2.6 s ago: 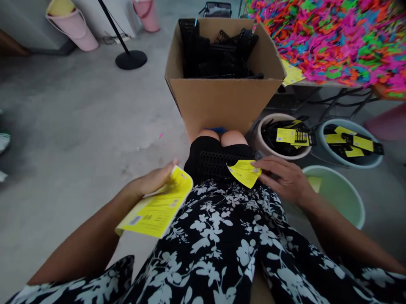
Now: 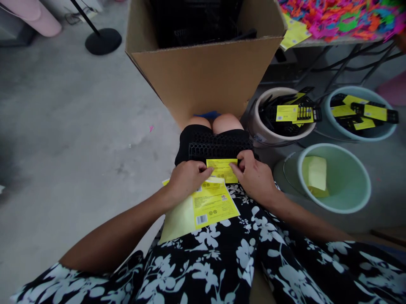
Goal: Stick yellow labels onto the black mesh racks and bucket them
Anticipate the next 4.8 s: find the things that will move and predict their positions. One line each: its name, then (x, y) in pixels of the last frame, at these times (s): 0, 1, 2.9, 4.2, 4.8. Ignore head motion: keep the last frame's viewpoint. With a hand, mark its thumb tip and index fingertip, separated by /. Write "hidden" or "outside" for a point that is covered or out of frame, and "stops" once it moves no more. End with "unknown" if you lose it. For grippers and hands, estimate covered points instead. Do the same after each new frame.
yellow label backing sheet: (197, 209) (182, 206) (188, 129) (198, 139) (200, 141)
left hand: (214, 169)/(207, 178) (211, 176)/(190, 178) (171, 89)/(177, 111) (198, 130)/(197, 120) (201, 126)/(199, 117)
right hand: (234, 164)/(238, 160) (228, 176)/(235, 170) (196, 146)/(203, 105) (209, 135)/(207, 126) (209, 134)/(208, 139)

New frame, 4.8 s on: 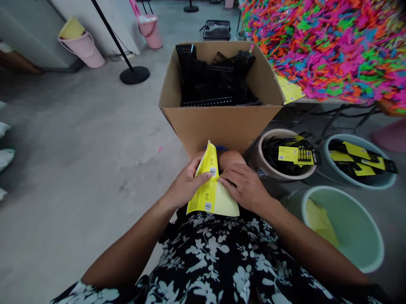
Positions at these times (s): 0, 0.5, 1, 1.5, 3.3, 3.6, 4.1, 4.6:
yellow label backing sheet: (212, 186) (211, 185) (216, 157) (205, 159) (125, 247) (177, 252) (182, 246) (184, 244)
yellow label: hidden (224, 167) (234, 153) (226, 155) (222, 213) (219, 206) (222, 202) (224, 201)
left hand: (214, 174)/(212, 162) (206, 176)/(210, 169) (194, 179)/(206, 164) (212, 176)/(209, 159) (184, 195)/(183, 197) (209, 206)/(207, 212) (212, 201)/(205, 211) (215, 200)/(212, 206)
right hand: (221, 180)/(219, 182) (226, 169)/(231, 154) (238, 156)/(246, 151) (226, 175)/(227, 168) (239, 216)/(232, 214) (233, 215)/(226, 211) (235, 209)/(228, 206) (237, 208)/(231, 204)

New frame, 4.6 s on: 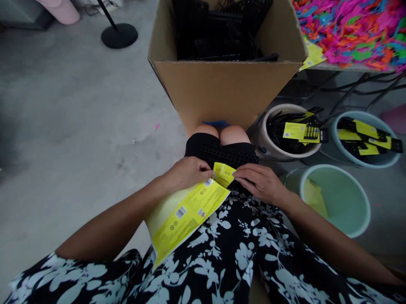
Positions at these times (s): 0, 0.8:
yellow label backing sheet: (183, 215) (185, 205)
left hand: (215, 173)/(212, 180) (217, 162)/(199, 172)
right hand: (238, 180)/(232, 177) (227, 187)/(228, 164)

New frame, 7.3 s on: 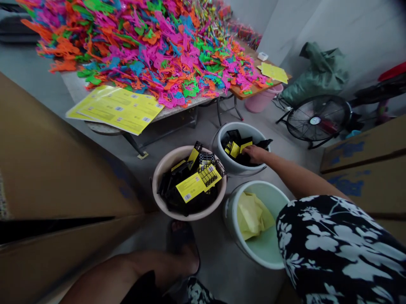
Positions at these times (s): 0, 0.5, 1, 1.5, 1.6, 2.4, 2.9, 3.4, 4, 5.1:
right hand: (251, 161)/(242, 155) (239, 161)/(238, 155) (183, 243)/(180, 225) unknown

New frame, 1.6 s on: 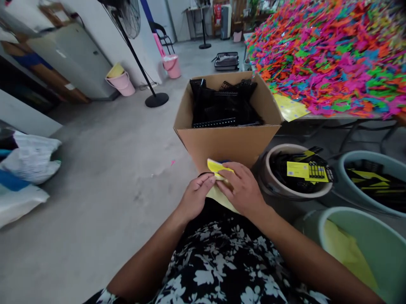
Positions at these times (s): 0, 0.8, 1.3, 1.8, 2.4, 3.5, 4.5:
yellow label backing sheet: (219, 184) (221, 194) (224, 209) (121, 202) (182, 213) (189, 217) (197, 222)
yellow label: hidden (231, 180) (226, 180) (245, 171) (230, 193) (231, 194) (233, 191)
yellow label: hidden hidden hidden (137, 205) (176, 221) (179, 226) (183, 227)
left hand: (216, 178)/(222, 179) (210, 188)/(216, 185) (209, 196)/(217, 189) (120, 171)/(133, 175) (208, 199)/(217, 186) (219, 199)/(221, 198) (223, 195)/(221, 189)
right hand: (218, 181)/(218, 174) (239, 172)/(235, 171) (227, 174)/(227, 178) (264, 185)/(261, 183) (244, 189)/(239, 188) (241, 193)/(237, 192) (241, 187)/(238, 177)

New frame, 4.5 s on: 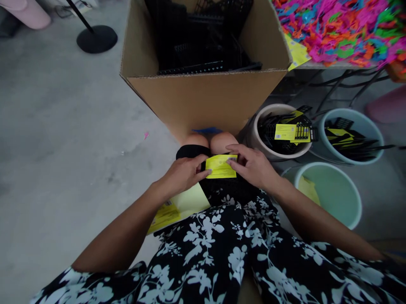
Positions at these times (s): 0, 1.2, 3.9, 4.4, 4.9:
yellow label backing sheet: (181, 207) (182, 207) hidden (188, 179) (200, 176)
yellow label: (221, 166) (227, 170) (373, 128) (359, 132) (359, 132)
yellow label: (164, 216) (168, 217) hidden (198, 189) (221, 165)
black mesh rack: (223, 171) (227, 173) (392, 129) (368, 136) (368, 136)
right hand: (230, 161)/(226, 149) (238, 168)/(240, 173) (352, 131)/(359, 134) (236, 162)/(234, 144) (209, 161)/(206, 156)

